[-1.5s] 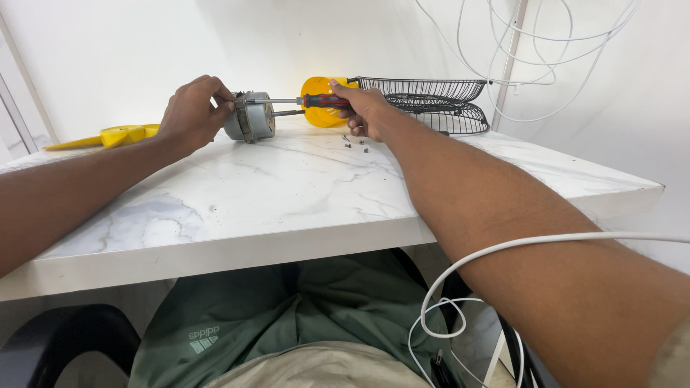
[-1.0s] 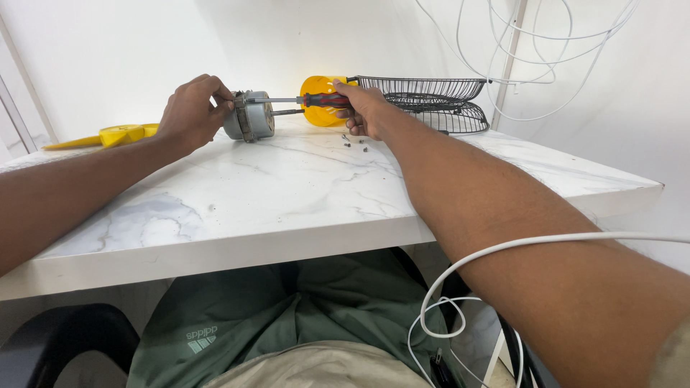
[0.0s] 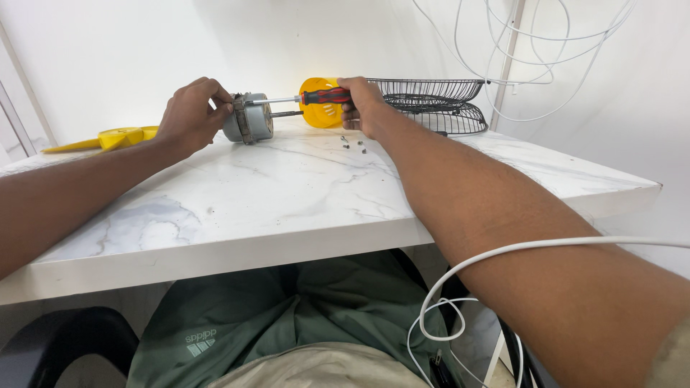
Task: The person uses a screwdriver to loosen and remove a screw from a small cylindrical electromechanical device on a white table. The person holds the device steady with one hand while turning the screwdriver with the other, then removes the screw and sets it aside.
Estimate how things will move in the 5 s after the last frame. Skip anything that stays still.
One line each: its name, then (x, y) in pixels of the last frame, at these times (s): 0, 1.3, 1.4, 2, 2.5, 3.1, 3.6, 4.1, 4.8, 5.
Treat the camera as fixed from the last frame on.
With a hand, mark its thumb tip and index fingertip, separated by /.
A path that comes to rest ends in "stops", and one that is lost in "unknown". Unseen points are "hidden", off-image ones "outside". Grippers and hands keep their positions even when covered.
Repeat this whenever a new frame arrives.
right hand: (340, 80)/(342, 97) (339, 83)/(340, 99) (336, 80)/(334, 91) (343, 87)/(338, 107) (338, 77)/(334, 95) (348, 83)/(344, 107) (346, 93)/(346, 106) (342, 86)/(340, 94) (336, 95)/(336, 101) (338, 93)/(337, 101)

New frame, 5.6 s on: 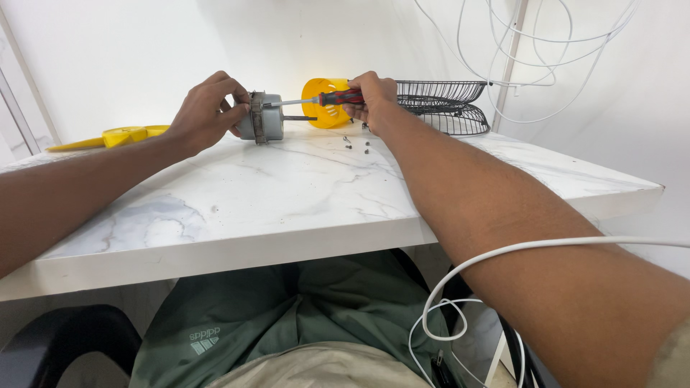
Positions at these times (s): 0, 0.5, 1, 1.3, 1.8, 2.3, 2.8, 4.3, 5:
red and black screwdriver: (321, 99) (323, 96) (318, 93) (316, 92) (304, 94) (305, 98) stops
grey cylindrical fan motor: (260, 117) (261, 117) (260, 118) (258, 117) (244, 118) stops
left hand: (246, 109)/(244, 108) (247, 106)/(246, 106) (242, 107)/(240, 103) (241, 107)/(236, 103) (228, 103)/(221, 100) (226, 104)/(229, 101) stops
right hand: (353, 82)/(351, 91) (355, 79)/(354, 88) (348, 72)/(349, 85) (347, 73)/(345, 82) (333, 74)/(332, 90) (345, 84)/(337, 93) (344, 70)/(337, 84) (350, 80)/(341, 92) (349, 84)/(342, 101)

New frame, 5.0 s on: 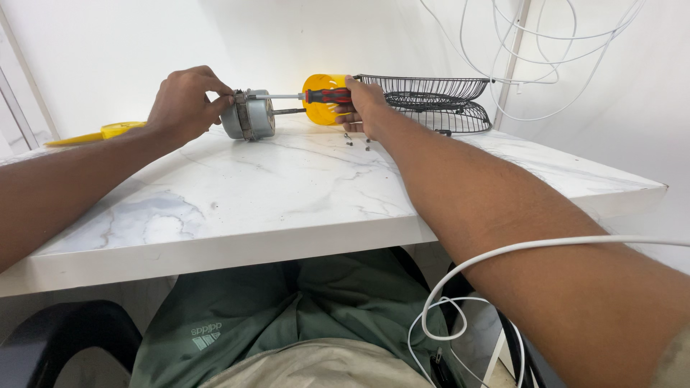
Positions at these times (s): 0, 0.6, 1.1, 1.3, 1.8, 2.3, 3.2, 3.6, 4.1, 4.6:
right hand: (350, 81)/(343, 99) (341, 77)/(340, 91) (339, 74)/(342, 92) (339, 71)/(337, 86) (339, 81)/(333, 85) (340, 76)/(334, 80) (336, 78)/(337, 85) (337, 77)/(339, 90) (339, 84)/(341, 98) (344, 78)/(347, 98)

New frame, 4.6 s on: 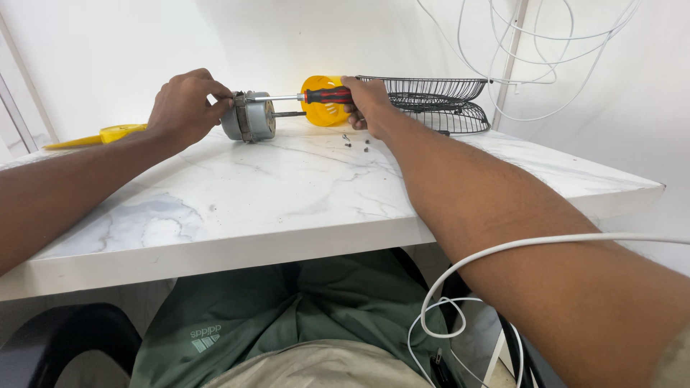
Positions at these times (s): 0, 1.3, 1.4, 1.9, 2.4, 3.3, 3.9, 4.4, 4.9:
right hand: (343, 79)/(346, 99) (356, 73)/(353, 84) (359, 73)/(350, 87) (356, 71)/(353, 80) (347, 68)/(348, 80) (347, 78)/(342, 87) (347, 85)/(346, 103) (345, 85)/(341, 106) (348, 78)/(343, 95)

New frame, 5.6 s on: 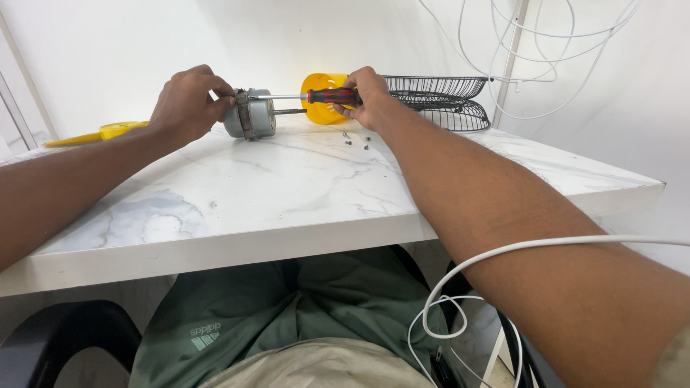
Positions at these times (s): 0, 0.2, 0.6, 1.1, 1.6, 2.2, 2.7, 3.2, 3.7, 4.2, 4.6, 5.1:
right hand: (346, 83)/(345, 84) (341, 89)/(342, 90) (350, 79)/(345, 91) (347, 75)/(347, 83) (348, 86)/(344, 97) (349, 74)/(351, 68) (352, 83)/(348, 78) (346, 85)/(342, 89) (346, 78)/(346, 84) (347, 80)/(351, 77) (350, 78)/(347, 91) (344, 77)/(343, 82)

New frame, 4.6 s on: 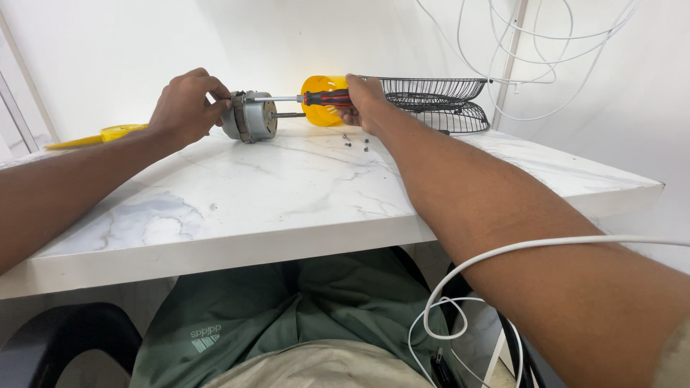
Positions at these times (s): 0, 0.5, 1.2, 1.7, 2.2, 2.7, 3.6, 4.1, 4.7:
red and black screwdriver: (306, 98) (308, 96) (310, 98) (309, 100) (310, 97) (310, 95) (323, 70) (325, 74) (307, 117)
left hand: (227, 104)/(226, 102) (229, 105)/(227, 104) (230, 104)/(227, 103) (230, 104)/(226, 103) (229, 105)/(226, 104) (231, 104)/(228, 104) (255, 103)/(259, 100) (276, 128)/(294, 122) (226, 113)/(223, 92)
right hand: (348, 79)/(345, 93) (341, 79)/(341, 84) (344, 77)/(348, 84) (339, 87)/(339, 93) (343, 86)/(341, 100) (341, 77)/(339, 86) (364, 72)/(356, 79) (368, 63)/(362, 75) (325, 106)/(326, 106)

